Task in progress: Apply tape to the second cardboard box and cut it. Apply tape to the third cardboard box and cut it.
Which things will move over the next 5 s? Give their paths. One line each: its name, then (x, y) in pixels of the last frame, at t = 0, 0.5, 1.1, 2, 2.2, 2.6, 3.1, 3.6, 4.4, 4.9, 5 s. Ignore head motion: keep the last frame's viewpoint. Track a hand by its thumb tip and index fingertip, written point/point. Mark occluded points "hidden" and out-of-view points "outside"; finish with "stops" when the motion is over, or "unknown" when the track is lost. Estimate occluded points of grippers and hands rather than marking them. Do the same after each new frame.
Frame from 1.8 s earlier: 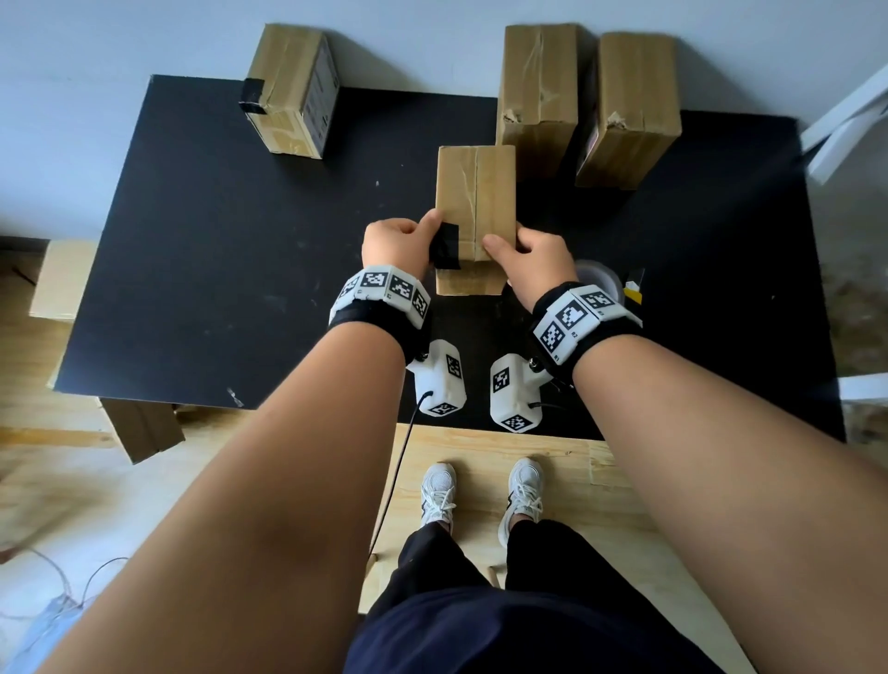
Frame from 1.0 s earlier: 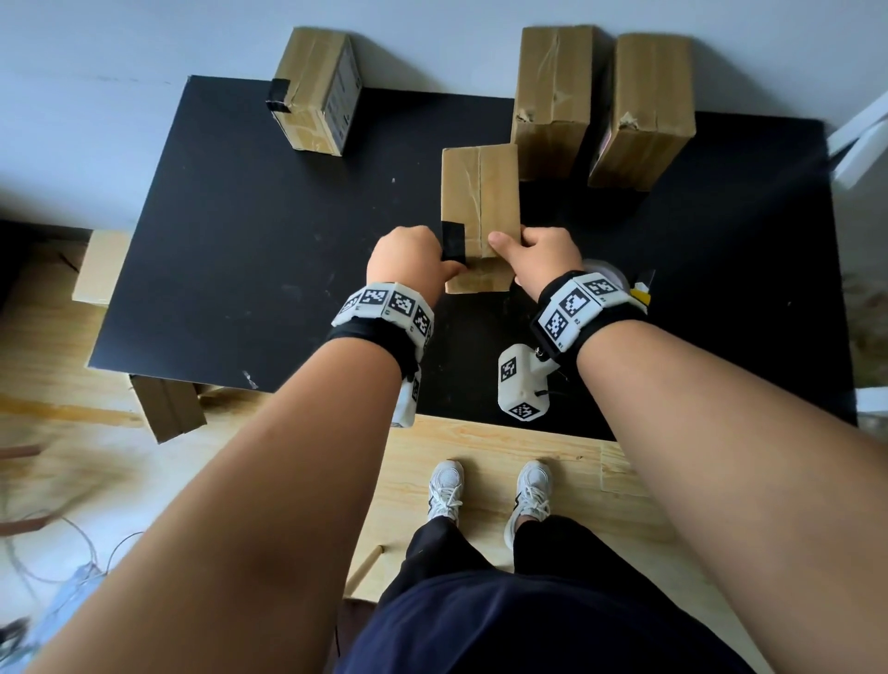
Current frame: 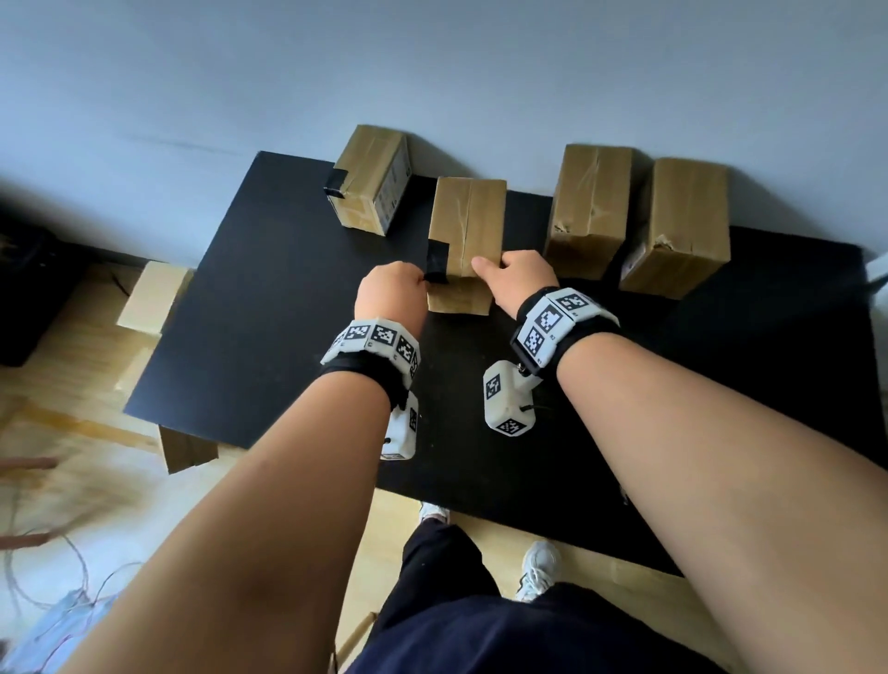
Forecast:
tall cardboard box with black tape: (465, 242) (438, 194) (419, 185) stops
cardboard box with torn corner: (590, 210) (590, 210) (590, 210) (589, 204) (582, 208) (528, 257) (489, 318) (489, 313) (484, 316) stops
left hand: (415, 278)/(416, 291) (404, 203)/(379, 211) (358, 199)/(369, 183) (543, 230)/(551, 218) (536, 235)/(548, 235) (516, 301)/(509, 298) (470, 350)/(479, 338) (499, 329)/(501, 289) stops
right hand: (475, 257)/(499, 273) (436, 201)/(455, 218) (415, 189)/(441, 196) (608, 222)/(622, 210) (601, 227)/(606, 229) (551, 273)/(557, 267) (529, 326)/(555, 281) (507, 337)/(534, 328) (497, 352)/(506, 362) (519, 348)/(521, 358) (516, 351)/(514, 360)

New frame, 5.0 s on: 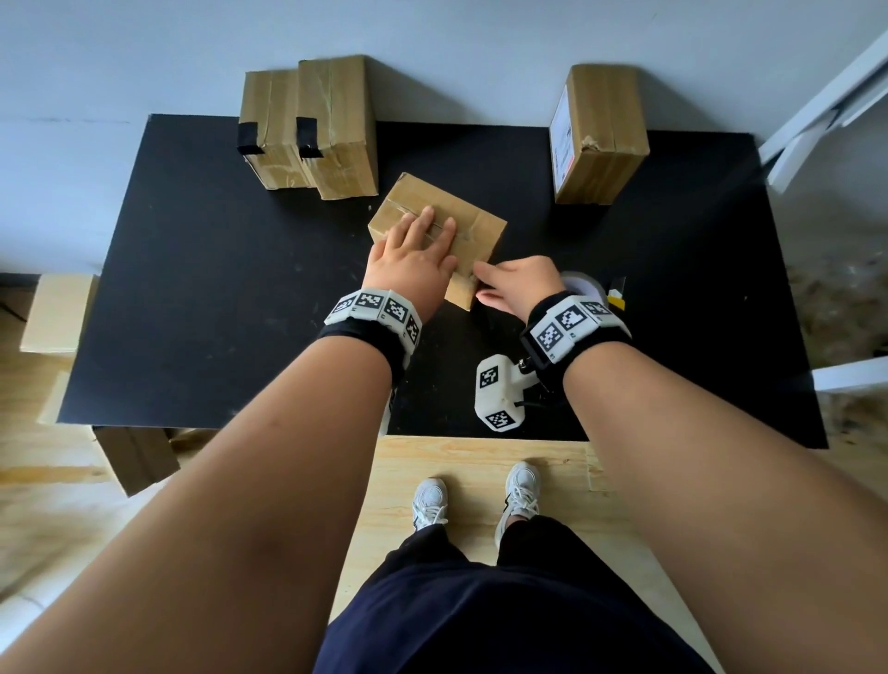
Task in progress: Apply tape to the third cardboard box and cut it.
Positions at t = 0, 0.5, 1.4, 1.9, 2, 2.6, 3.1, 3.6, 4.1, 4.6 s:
roll of black tape: (580, 290) (580, 290) (559, 291) (549, 258) (545, 264) (550, 319) (557, 346) (536, 329) (529, 299) (535, 299)
left hand: (453, 251)/(448, 212) (477, 264)/(444, 217) (511, 247)/(523, 234) (522, 232)/(521, 232) (518, 235)/(518, 235) (514, 279)/(513, 286) (488, 292)/(487, 298) (466, 273)/(462, 287) (468, 245)/(459, 264) (477, 239)/(462, 248)
right hand: (472, 269)/(472, 279) (569, 264)/(550, 267) (588, 297)/(561, 272) (572, 251)/(554, 239) (563, 259)/(547, 245) (535, 290)/(554, 306) (524, 310)/(549, 328) (501, 287)/(543, 310) (491, 260)/(537, 276) (500, 260)/(539, 278)

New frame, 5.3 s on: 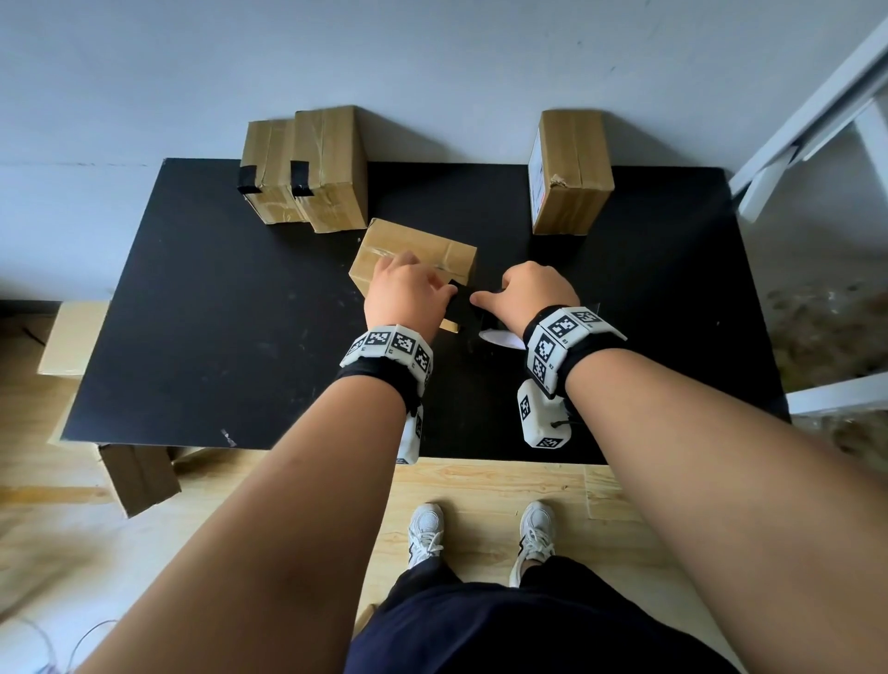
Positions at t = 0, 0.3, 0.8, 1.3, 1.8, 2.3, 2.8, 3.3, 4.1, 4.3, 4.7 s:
cardboard box with torn corner: (412, 268) (413, 268) (412, 270) (417, 268) (405, 285) (407, 283) (410, 285) (414, 283) (409, 292) stops
roll of black tape: (505, 325) (504, 326) (496, 328) (497, 328) (497, 310) (486, 313) (506, 310) stops
yellow and black utility knife: (602, 404) (602, 404) (602, 404) (602, 404) (602, 404) (598, 380) (595, 366) (594, 358) (548, 352) (537, 366) (519, 361)
left hand: (452, 278)/(441, 287) (456, 282)/(439, 288) (437, 281)/(431, 276) (439, 300)/(456, 283) (447, 302)/(449, 284) (454, 297)/(451, 285) (470, 290)/(450, 287) (468, 289)/(448, 292) (452, 296)/(446, 283) stops
right hand: (473, 293)/(508, 309) (471, 295)/(504, 310) (470, 296)/(502, 313) (470, 297)/(504, 314) (475, 285)/(499, 293) (465, 286)/(483, 292) (551, 303)/(550, 288) (562, 358)/(600, 333) (503, 313)/(506, 275) (485, 325)/(492, 287) (477, 323)/(482, 289)

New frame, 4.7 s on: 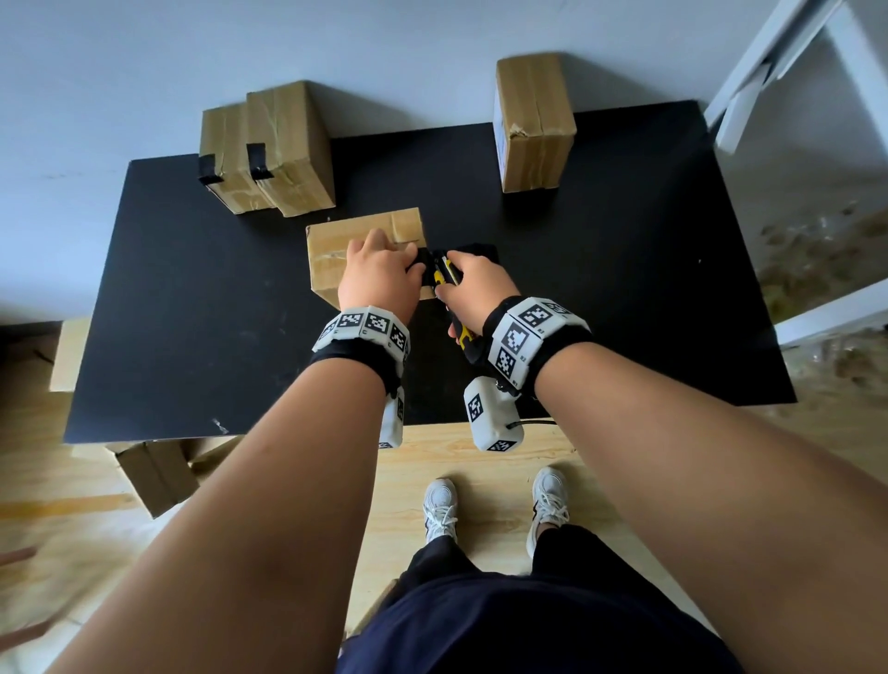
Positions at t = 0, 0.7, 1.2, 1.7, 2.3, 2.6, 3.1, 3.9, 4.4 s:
roll of black tape: (469, 264) (469, 264) (469, 264) (469, 264) (469, 264) (469, 264) (454, 265) (536, 244) (540, 253)
yellow and black utility knife: (455, 302) (455, 312) (449, 376) (521, 305) (547, 298) (550, 319) (555, 352) stops
left hand: (420, 259)/(413, 248) (420, 255)/(414, 252) (421, 253)/(417, 249) (420, 248)/(418, 241) (420, 245)/(418, 249) (420, 246)/(415, 244) (421, 247)/(416, 241) (421, 247)/(413, 243) (393, 248)/(404, 244)
right hand: (443, 284)/(448, 250) (450, 300)/(444, 277) (442, 364)/(434, 353) (517, 315)/(512, 315) (545, 293)/(559, 293) (515, 243)/(517, 224) (453, 263)/(452, 249) (520, 263)/(527, 254) (485, 247)/(477, 236)

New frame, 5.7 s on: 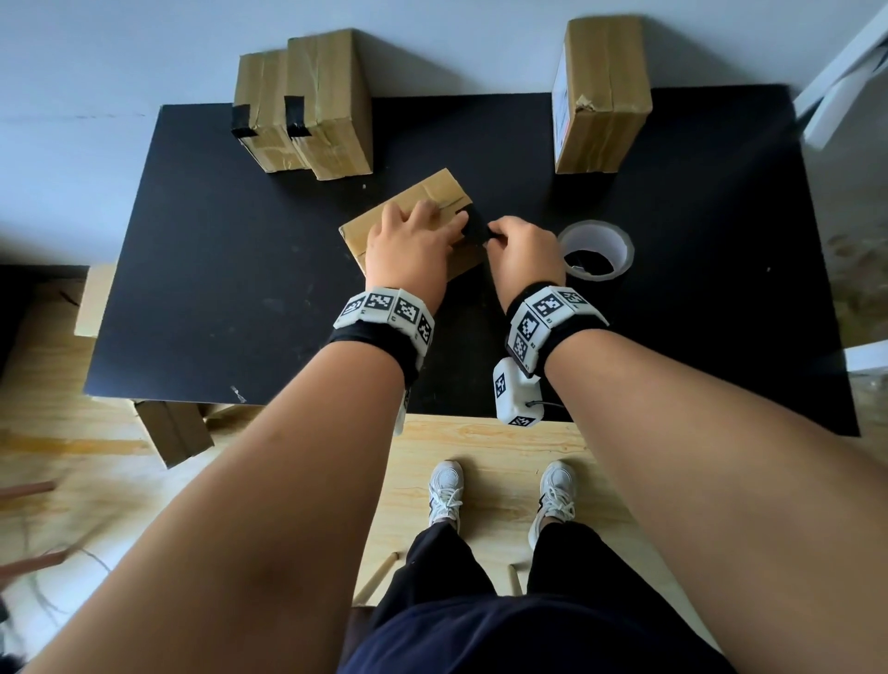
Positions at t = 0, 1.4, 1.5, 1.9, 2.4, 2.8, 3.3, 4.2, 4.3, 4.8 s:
left hand: (445, 243)/(462, 204) (459, 228)/(464, 214) (460, 228)/(463, 212) (459, 227)/(466, 213) (471, 209)/(465, 218) (468, 206)/(461, 218) (467, 205)/(461, 217) (473, 220)/(452, 225) (473, 230)/(455, 229) (455, 238)/(463, 214)
right hand: (495, 232)/(493, 215) (501, 219)/(485, 211) (498, 218)/(484, 212) (488, 222)/(482, 216) (489, 228)/(482, 222) (484, 233)/(482, 225) (480, 233)/(479, 223) (478, 236)/(480, 233) (480, 236)/(479, 231) (470, 226)/(478, 221)

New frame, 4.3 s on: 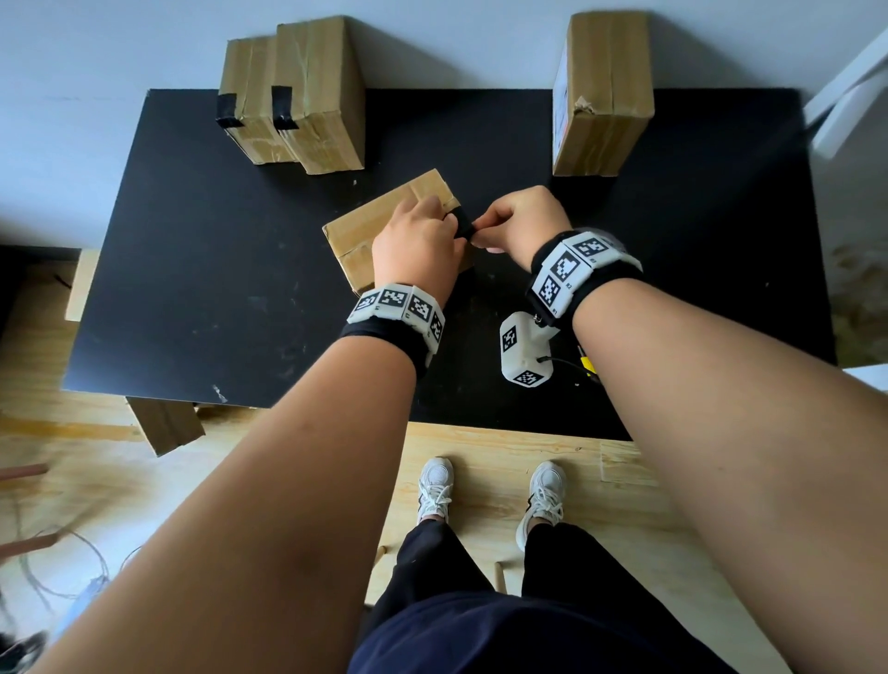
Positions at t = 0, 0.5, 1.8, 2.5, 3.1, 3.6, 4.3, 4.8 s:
cardboard box with torn corner: (393, 228) (394, 229) (415, 212) (441, 197) (445, 193) (447, 192) (450, 191) (444, 177)
left hand: (462, 236)/(444, 234) (443, 244)/(453, 218) (395, 245)/(393, 242) (400, 257)/(391, 246) (425, 213)/(423, 222) (401, 220)/(399, 226) (417, 235)/(417, 234) (411, 221)/(396, 201)
right hand: (469, 241)/(469, 236) (459, 231)/(469, 225) (473, 225)/(484, 211) (471, 220)/(486, 249) (469, 215)/(482, 249) (470, 214)/(486, 247) (470, 216)/(490, 241) (462, 201)/(484, 216)

